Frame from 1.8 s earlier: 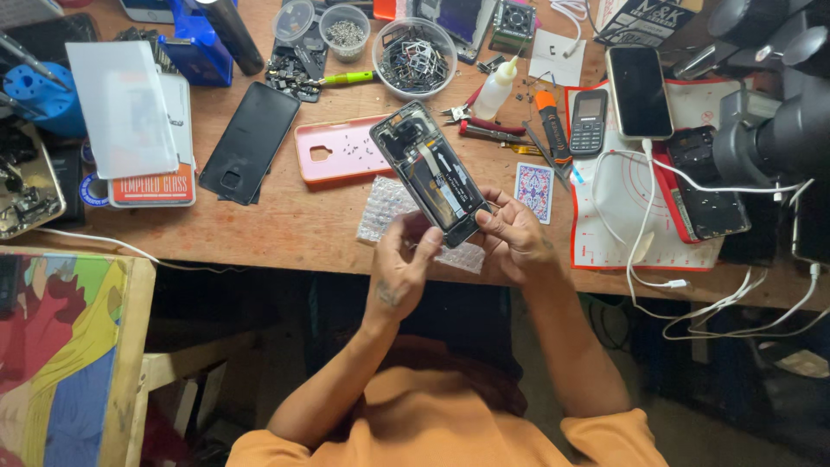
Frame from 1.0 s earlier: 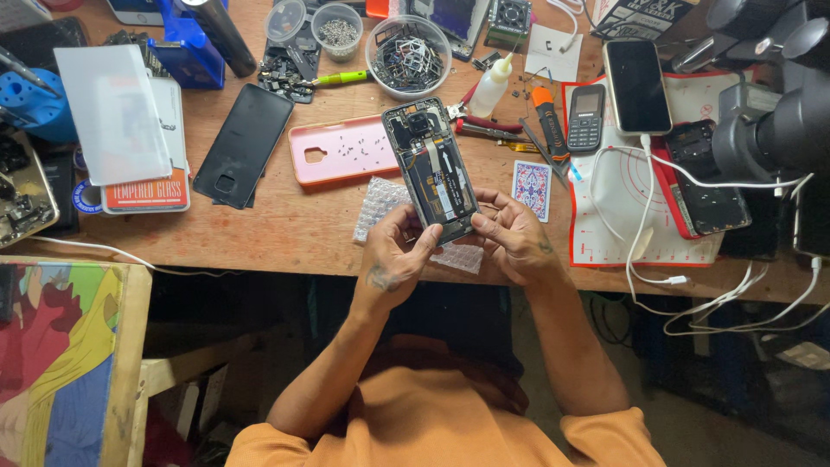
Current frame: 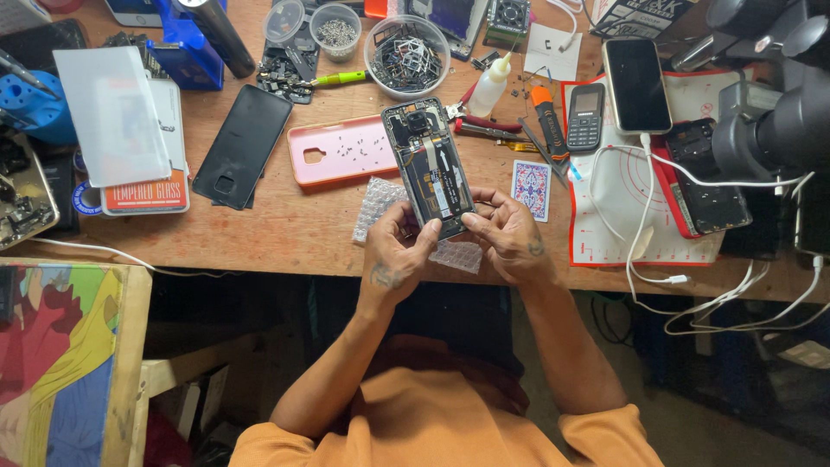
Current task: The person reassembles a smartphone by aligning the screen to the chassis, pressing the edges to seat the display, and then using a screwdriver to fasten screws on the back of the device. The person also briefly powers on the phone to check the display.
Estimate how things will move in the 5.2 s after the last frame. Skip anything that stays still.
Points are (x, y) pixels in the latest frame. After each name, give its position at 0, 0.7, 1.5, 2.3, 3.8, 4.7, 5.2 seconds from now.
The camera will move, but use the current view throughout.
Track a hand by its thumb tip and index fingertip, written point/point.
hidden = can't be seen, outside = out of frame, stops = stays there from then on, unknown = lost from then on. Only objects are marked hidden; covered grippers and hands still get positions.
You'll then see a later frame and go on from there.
left hand: (438, 224)/(435, 217) (438, 224)/(435, 216) (442, 230)/(432, 212) (438, 229)/(422, 205) (439, 228)/(423, 209) (431, 225)/(430, 203) (436, 228)/(420, 206)

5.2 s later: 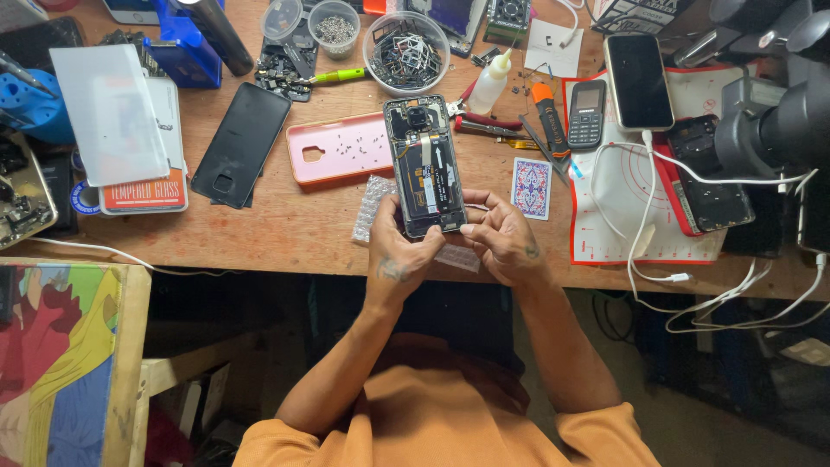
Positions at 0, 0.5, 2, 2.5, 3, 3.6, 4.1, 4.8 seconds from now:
opened smartphone with exposed internals: (424, 166) (425, 165) (435, 164) (432, 170) (433, 173) (439, 166) (439, 168) (447, 170)
left hand: (438, 228)/(422, 206) (438, 225)/(424, 205) (426, 222)/(432, 210) (426, 220)/(432, 204) (425, 217)/(432, 204) (425, 220)/(434, 212) (427, 221)/(435, 212) (435, 239)/(437, 213)
right hand: (468, 229)/(461, 197) (460, 228)/(458, 195) (475, 212)/(468, 194) (475, 213)/(465, 197) (476, 213)/(465, 198) (478, 215)/(471, 199) (480, 217)/(475, 199) (483, 228)/(473, 206)

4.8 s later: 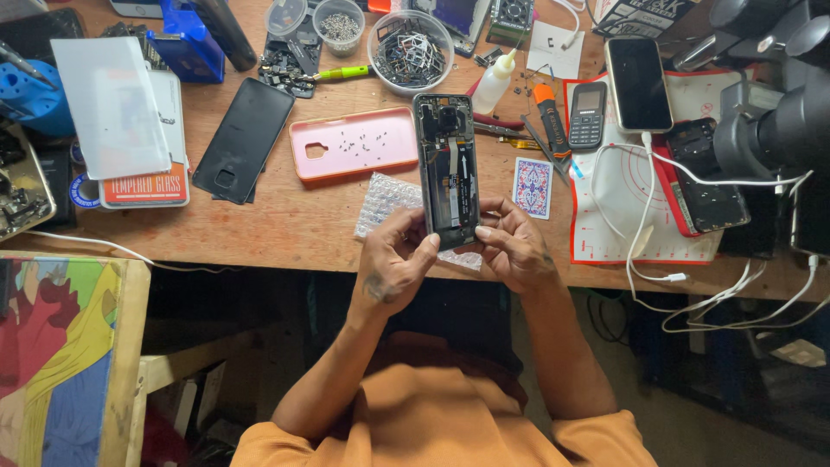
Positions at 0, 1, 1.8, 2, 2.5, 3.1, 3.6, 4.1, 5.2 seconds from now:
opened smartphone with exposed internals: (447, 170) (448, 169) (438, 168) (437, 170) (435, 169) (433, 168) (433, 172) (425, 214) (425, 212)
bubble wrap sheet: (411, 221) (411, 221) (411, 221) (411, 221) (411, 221) (411, 221) (411, 221) (411, 221) (428, 217)
left hand: (436, 239)/(438, 213) (432, 234)/(436, 208) (431, 232)/(435, 205) (419, 231)/(431, 204) (427, 234)/(431, 207) (426, 233)/(428, 209) (397, 218)/(399, 197) (392, 232)/(358, 183) (411, 245)/(364, 181)
right hand: (483, 228)/(473, 206) (481, 224)/(479, 204) (477, 218)/(470, 198) (479, 218)/(471, 198) (474, 220)/(466, 199) (467, 220)/(461, 200) (482, 217)/(471, 195) (489, 212)/(468, 198) (473, 200)/(454, 182)

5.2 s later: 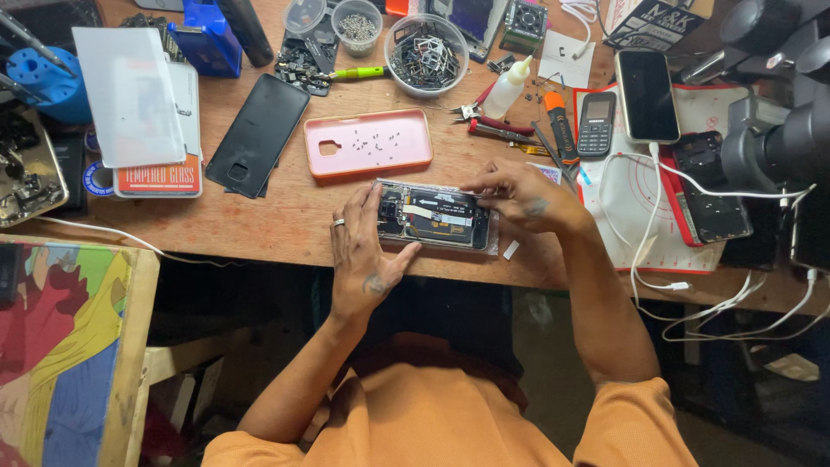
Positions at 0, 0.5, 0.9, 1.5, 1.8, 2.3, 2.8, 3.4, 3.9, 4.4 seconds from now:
red-handled precision screwdriver: (501, 132) (496, 135) (490, 110) (426, 116) (440, 119) (529, 167) (536, 190) stops
left hand: (418, 249)/(375, 184) (427, 251)/(367, 179) (373, 227)/(359, 205) (360, 224)/(358, 210) (365, 224)/(359, 211) (466, 259)/(474, 233) (494, 265)/(492, 226) stops
right hand: (480, 207)/(462, 188) (491, 142)/(494, 127) (477, 119)/(492, 107) (419, 124)/(430, 86) (437, 125)/(455, 87) (524, 171)/(556, 134) (532, 192)/(559, 158) (530, 194)/(557, 161) (524, 194)/(549, 160) (528, 195)/(556, 161)

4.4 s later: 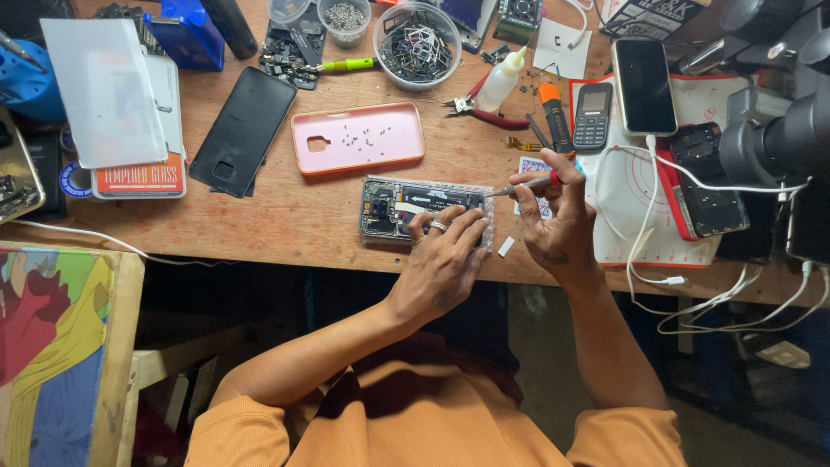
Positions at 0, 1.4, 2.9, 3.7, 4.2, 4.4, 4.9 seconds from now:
red-handled precision screwdriver: (525, 185) (527, 185) (506, 184) stops
left hand: (482, 254)/(484, 219) (463, 240)/(476, 194) (459, 267)/(479, 234) stops
right hand: (519, 188)/(547, 153) (525, 185)/(552, 150) (508, 189)/(513, 149) (493, 168)/(498, 147) (495, 166)/(495, 141) (486, 161)/(496, 150) (486, 173)/(498, 148)

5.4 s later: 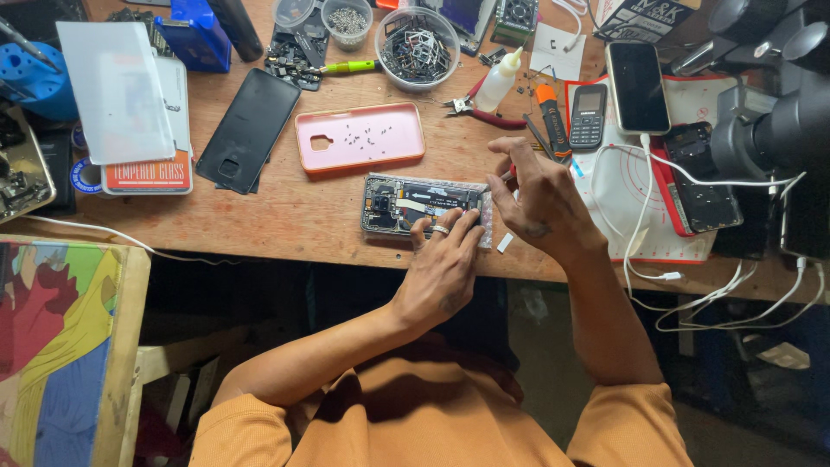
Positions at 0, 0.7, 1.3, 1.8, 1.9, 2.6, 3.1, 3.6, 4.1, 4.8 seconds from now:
red-handled precision screwdriver: (506, 178) (449, 149) (419, 149) (445, 154) (464, 165) (530, 228) (515, 241) stops
left hand: (468, 261)/(480, 226) (452, 259)/(460, 247) (446, 259)/(451, 247) (444, 258)/(451, 248) (443, 258)/(452, 248) (458, 266)/(464, 258) (456, 265)/(462, 262) stops
right hand: (492, 177)/(497, 143) (441, 150)/(456, 133) (416, 151)/(428, 136) (438, 160)/(454, 146) (458, 168)/(477, 153) (521, 229)/(538, 213) (508, 242)/(524, 225) stops

